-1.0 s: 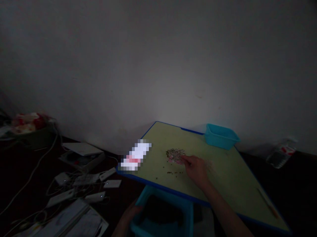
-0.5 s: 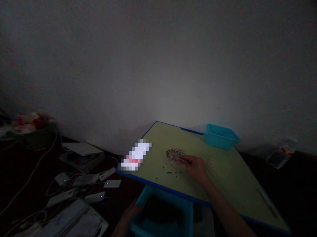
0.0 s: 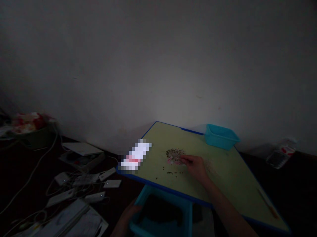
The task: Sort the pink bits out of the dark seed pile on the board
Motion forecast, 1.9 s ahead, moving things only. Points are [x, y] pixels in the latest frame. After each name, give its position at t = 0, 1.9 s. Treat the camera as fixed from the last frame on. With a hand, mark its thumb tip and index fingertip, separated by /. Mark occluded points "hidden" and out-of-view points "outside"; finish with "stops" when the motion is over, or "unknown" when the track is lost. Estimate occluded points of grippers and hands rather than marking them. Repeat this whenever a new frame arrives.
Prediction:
small pink patterned scraper card: [177, 159] [198, 174]
left hand: [146, 203]/[149, 188] [143, 206]/[145, 200]
right hand: [183, 159]/[178, 158] [205, 175]/[199, 174]

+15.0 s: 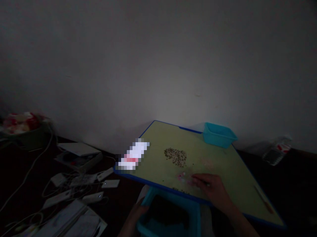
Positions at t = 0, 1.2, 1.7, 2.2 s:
small pink patterned scraper card: [187, 179] [190, 181] [182, 185] [176, 179]
right hand: [195, 178]/[190, 179] [196, 179]/[191, 182] [187, 183]/[186, 192] [182, 177]/[178, 182]

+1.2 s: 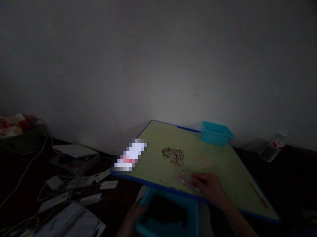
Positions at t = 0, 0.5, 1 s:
small pink patterned scraper card: [188, 180] [180, 184] [174, 179]
right hand: [193, 178]/[189, 181] [185, 182]/[183, 191] [180, 176]/[176, 181]

